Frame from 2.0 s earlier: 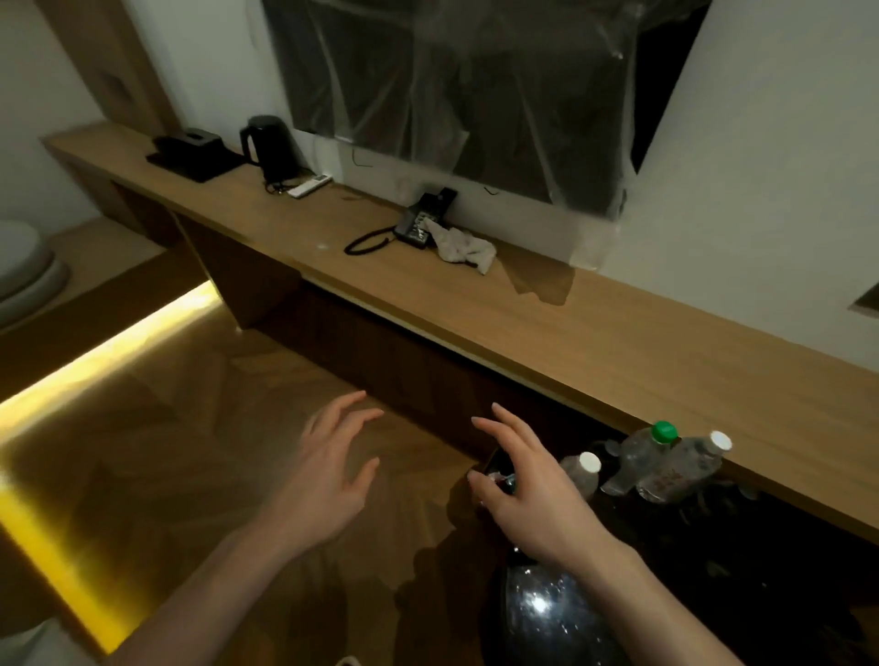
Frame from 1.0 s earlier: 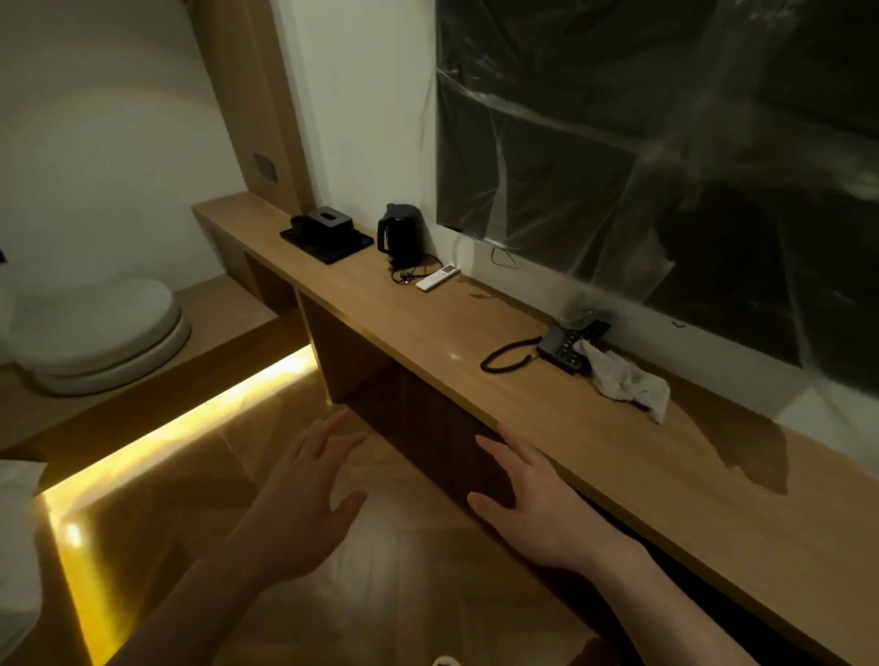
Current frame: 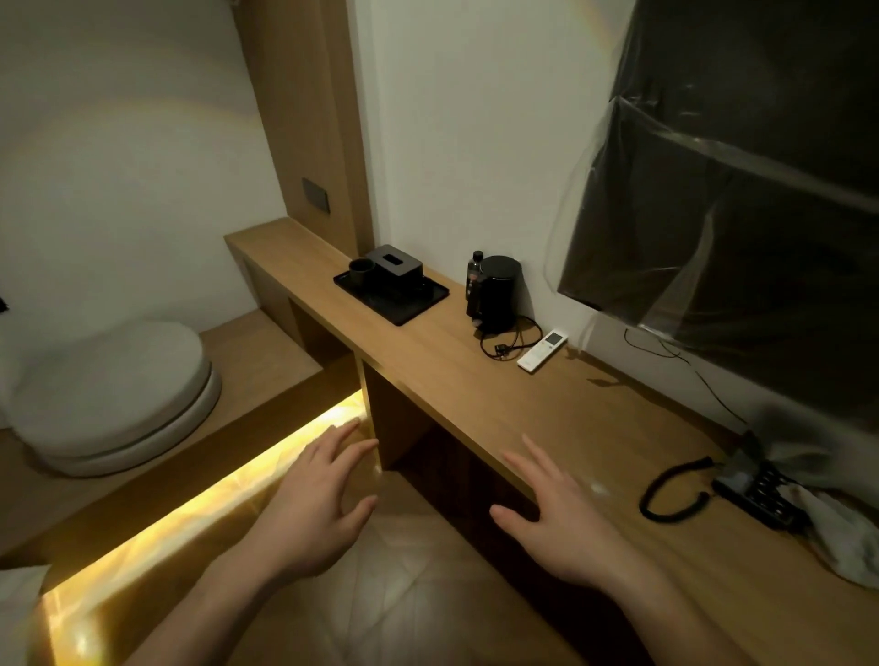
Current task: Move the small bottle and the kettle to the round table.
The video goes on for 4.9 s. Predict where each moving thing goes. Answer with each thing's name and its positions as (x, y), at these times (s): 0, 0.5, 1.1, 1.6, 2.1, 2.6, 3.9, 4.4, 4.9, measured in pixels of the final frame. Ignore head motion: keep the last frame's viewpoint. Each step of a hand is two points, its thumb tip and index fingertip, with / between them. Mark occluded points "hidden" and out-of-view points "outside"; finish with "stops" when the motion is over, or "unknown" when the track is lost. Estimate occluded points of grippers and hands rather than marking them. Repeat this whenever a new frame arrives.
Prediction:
small dark bottle: (474, 273) (474, 273) (474, 273) (474, 273) (474, 273) (474, 273) (451, 262) (421, 243) (411, 258)
black electric kettle: (496, 293) (496, 293) (496, 293) (496, 293) (496, 293) (496, 293) (498, 292) (499, 279) (473, 304)
left hand: (382, 490)/(378, 430) (373, 372)/(374, 337) (390, 294)/(392, 272) (382, 268)/(392, 254) (390, 258)/(405, 246) (445, 258)/(461, 245) (449, 248)/(453, 239) (418, 228)/(425, 219) (409, 242)/(421, 232)
right hand: (491, 504)/(498, 440) (449, 391)/(463, 352) (443, 304)/(455, 283) (428, 290)/(447, 279) (425, 276)/(447, 265) (455, 285)/(477, 275) (474, 277)/(479, 287) (478, 266)/(481, 267) (451, 289)/(447, 293)

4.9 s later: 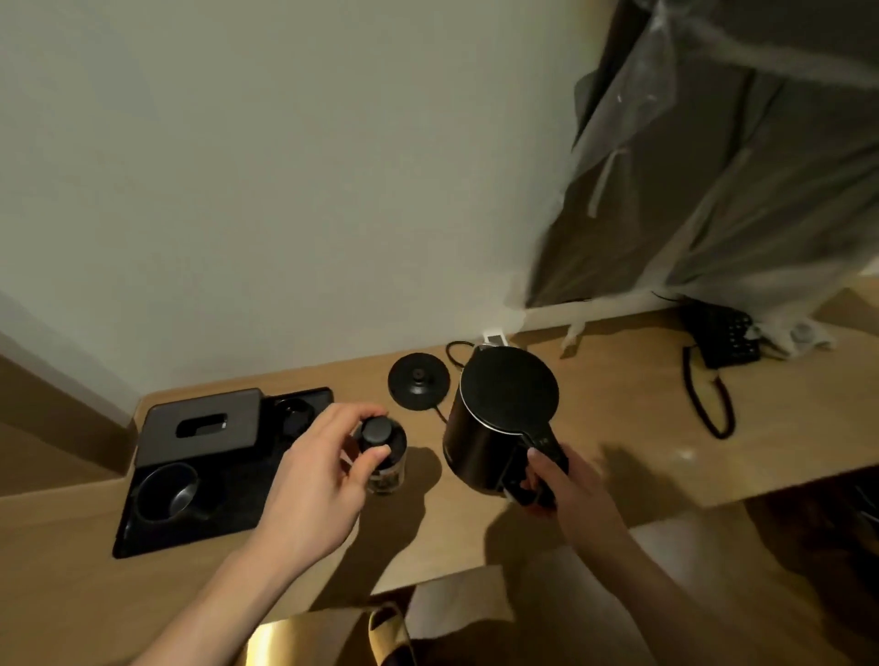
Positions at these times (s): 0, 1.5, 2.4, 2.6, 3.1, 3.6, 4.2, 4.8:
small dark bottle: (382, 455) outside outside outside outside outside outside outside
black electric kettle: (500, 419) outside outside outside outside outside outside outside
left hand: (383, 447)/(385, 410) outside outside outside outside outside outside outside
right hand: (533, 454)/(523, 462) outside outside outside outside outside outside outside

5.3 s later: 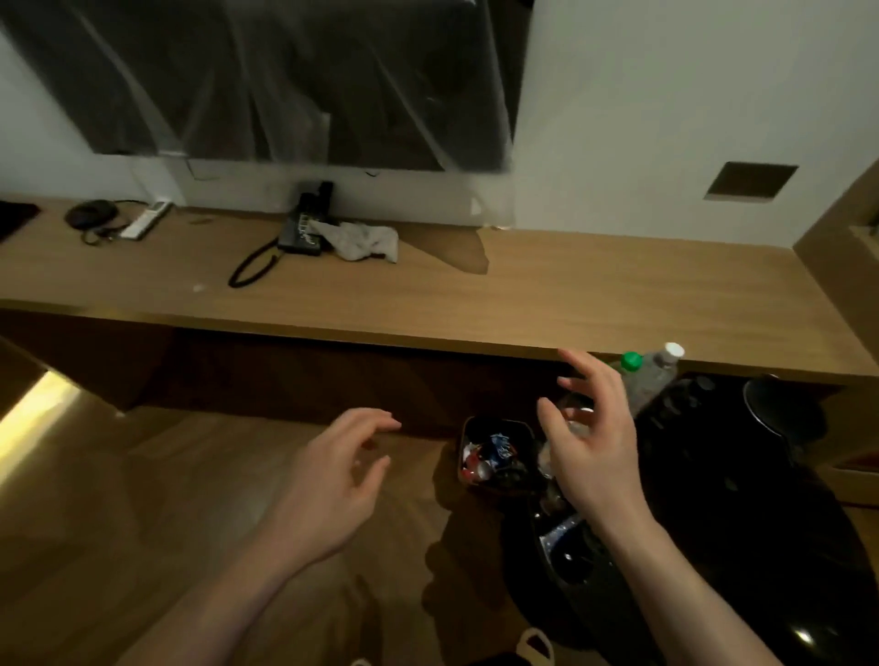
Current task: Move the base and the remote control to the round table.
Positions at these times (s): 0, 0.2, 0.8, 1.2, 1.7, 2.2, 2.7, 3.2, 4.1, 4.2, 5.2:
round black kettle base with cord: (91, 214) (91, 214) (91, 214) (91, 214) (91, 214) (91, 214) (91, 214) (91, 214) (94, 215) (95, 215) outside
white remote control: (146, 220) (146, 220) (146, 220) (146, 220) (146, 220) (146, 220) (146, 220) (146, 220) (150, 217) (149, 218) (64, 188)
left hand: (389, 457)/(403, 421) (227, 455)/(235, 409) (28, 399)/(22, 358) outside outside outside outside (21, 223)/(30, 221) (93, 214)/(77, 217) (92, 212)/(81, 220) outside
right hand: (545, 398)/(564, 346) (363, 391)/(385, 325) (153, 342)/(165, 287) (111, 273)/(123, 241) (69, 246)/(80, 219) (36, 228)/(58, 207) (76, 226)/(98, 213) (92, 222)/(113, 210) (123, 234)/(156, 226) (122, 234)/(154, 229) (31, 210)/(58, 203)

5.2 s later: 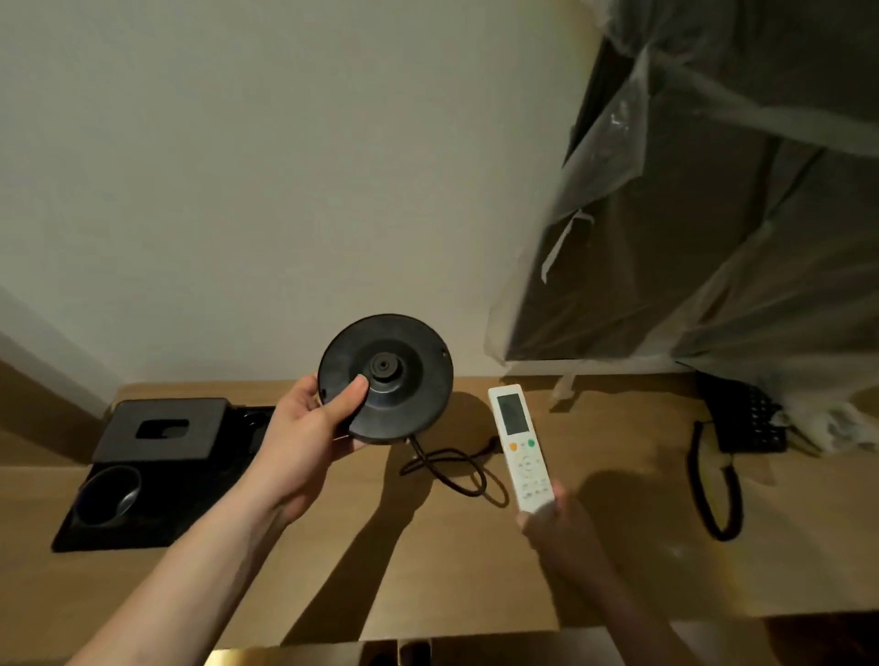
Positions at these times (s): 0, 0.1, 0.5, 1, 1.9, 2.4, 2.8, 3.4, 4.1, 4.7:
round black kettle base with cord: (386, 378) (413, 380) (829, 548) outside outside outside outside outside outside outside
white remote control: (521, 448) (538, 459) (790, 611) outside outside hidden hidden outside outside outside
left hand: (367, 382)/(367, 370) (395, 387)/(399, 372) (878, 663)/(799, 544) outside outside outside outside outside outside outside
right hand: (516, 518)/(526, 481) (529, 526)/(532, 488) outside/(744, 641) outside outside unknown

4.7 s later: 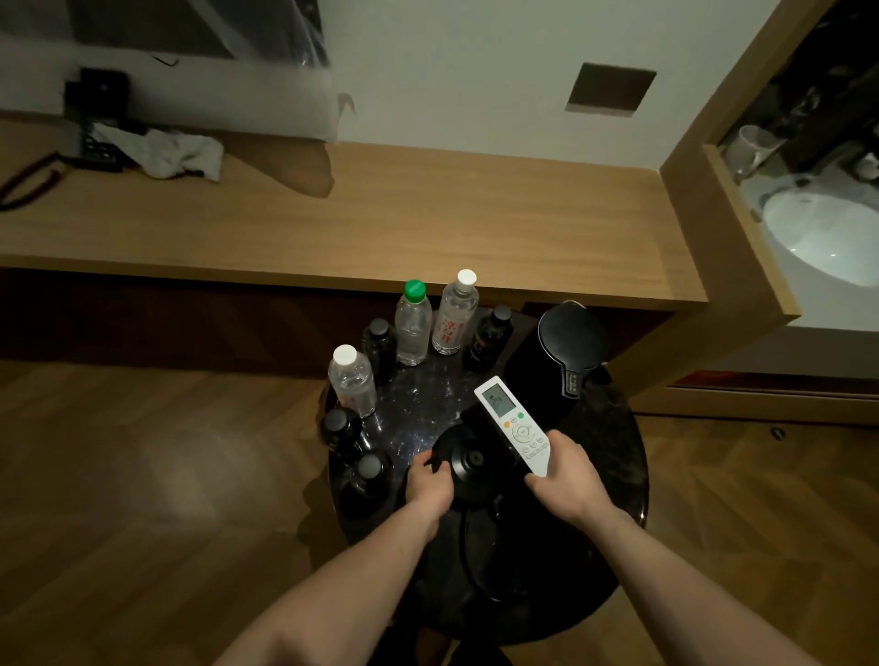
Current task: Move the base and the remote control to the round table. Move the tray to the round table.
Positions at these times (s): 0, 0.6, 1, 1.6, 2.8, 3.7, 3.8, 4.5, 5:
round black kettle base with cord: (468, 463) (468, 460) (470, 460) (495, 479) hidden hidden hidden hidden hidden
white remote control: (514, 426) (558, 448) (630, 485) (607, 463) hidden hidden hidden hidden hidden
left hand: (445, 464)/(433, 454) (462, 487)/(434, 462) (491, 506)/(458, 474) (484, 558)/(481, 523) outside outside outside outside outside
right hand: (525, 477)/(537, 452) (573, 502)/(574, 454) (632, 536)/(633, 507) (593, 516)/(622, 487) outside outside outside outside outside

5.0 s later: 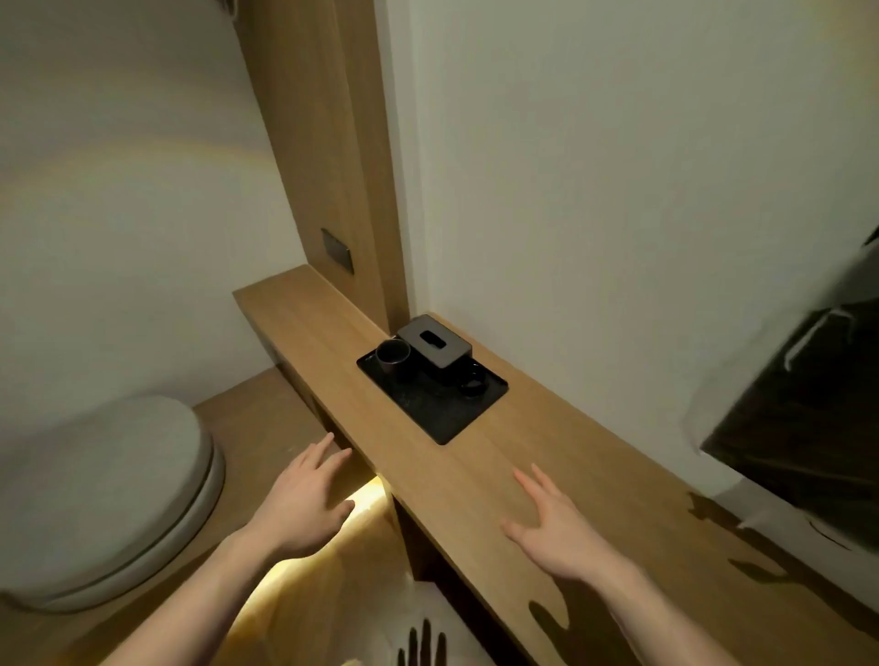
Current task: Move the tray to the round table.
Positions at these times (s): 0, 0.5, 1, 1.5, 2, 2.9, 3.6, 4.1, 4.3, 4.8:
black tray with tissue box, cup and ashtray: (433, 384) (433, 384) (424, 377) (427, 381) (431, 380) (462, 658) outside hidden hidden hidden
left hand: (358, 497)/(351, 441) (347, 365)/(349, 348) (372, 344)/(374, 343) (384, 347)/(384, 354) (383, 341)/(382, 347) (404, 522)/(402, 530) outside outside unknown
right hand: (499, 515)/(511, 459) (443, 428)/(469, 414) (459, 413)/(478, 419) (468, 417)/(481, 423) (474, 422)/(486, 425) outside unknown

